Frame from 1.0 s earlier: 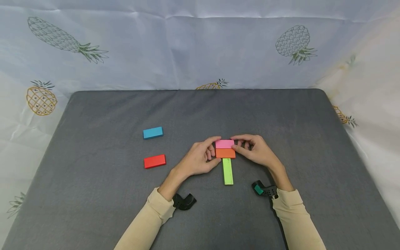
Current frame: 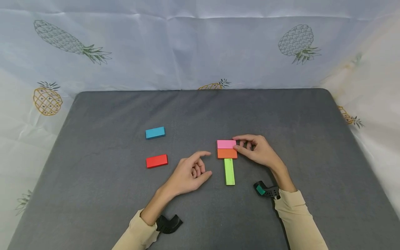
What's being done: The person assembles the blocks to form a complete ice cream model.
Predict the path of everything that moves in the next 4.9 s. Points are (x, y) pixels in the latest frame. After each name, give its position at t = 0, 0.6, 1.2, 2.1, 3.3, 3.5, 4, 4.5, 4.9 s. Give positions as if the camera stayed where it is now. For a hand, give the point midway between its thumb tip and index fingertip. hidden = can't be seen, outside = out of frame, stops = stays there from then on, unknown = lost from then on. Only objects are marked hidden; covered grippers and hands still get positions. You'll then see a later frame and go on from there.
left hand: (211, 166) (186, 175) (154, 176) (147, 168) (149, 165) stops

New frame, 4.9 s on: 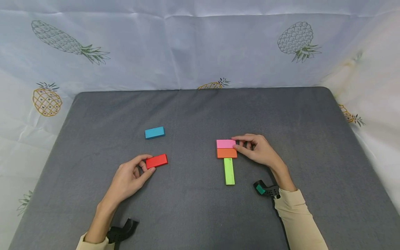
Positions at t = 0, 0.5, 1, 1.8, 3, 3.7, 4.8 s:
red rectangular block: (157, 161) (158, 162) (160, 159) (166, 150) (178, 146) (189, 141) (204, 138)
left hand: (151, 166) (153, 167) (156, 164) (162, 155) (173, 150) (185, 144) (200, 140)

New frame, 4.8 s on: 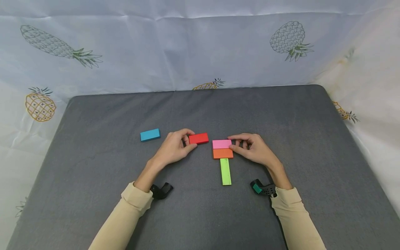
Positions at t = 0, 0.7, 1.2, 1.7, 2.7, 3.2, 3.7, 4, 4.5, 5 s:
red rectangular block: (199, 139) (202, 138) (205, 137) (209, 136) (210, 136) (211, 137) (215, 136) (216, 136) stops
left hand: (195, 141) (199, 140) (202, 139) (206, 138) (202, 138) (203, 137) (207, 137) (209, 137) stops

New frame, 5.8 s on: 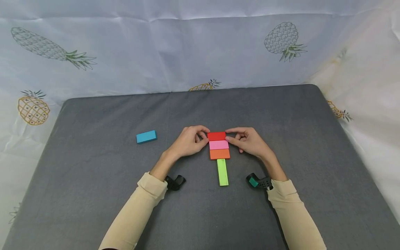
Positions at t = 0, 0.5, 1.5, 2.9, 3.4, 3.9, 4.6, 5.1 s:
left hand: (209, 137) (209, 137) (208, 137) (179, 138) (166, 139) (155, 138) (141, 136) (135, 137)

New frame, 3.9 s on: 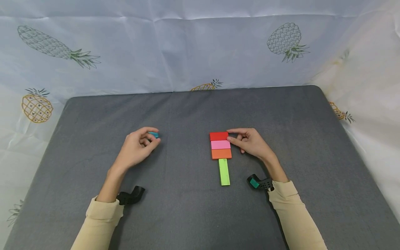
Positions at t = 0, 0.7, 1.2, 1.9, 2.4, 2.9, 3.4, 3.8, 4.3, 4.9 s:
blue rectangular block: (151, 135) (151, 135) (151, 135) (150, 135) (150, 135) (150, 135) (153, 133) (158, 131) (166, 130) (175, 129)
left hand: (158, 137) (143, 135) (137, 136) (141, 137) (141, 138) (141, 139) (144, 136) (149, 133) (158, 133) (168, 132)

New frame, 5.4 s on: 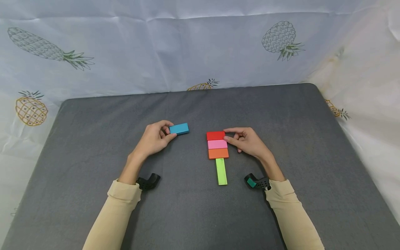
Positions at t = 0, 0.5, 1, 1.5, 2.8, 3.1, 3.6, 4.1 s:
blue rectangular block: (179, 129) (188, 129) (193, 129) (197, 129) (205, 127) (207, 128) stops
left hand: (173, 131) (182, 131) (189, 131) (193, 131) (201, 129) stops

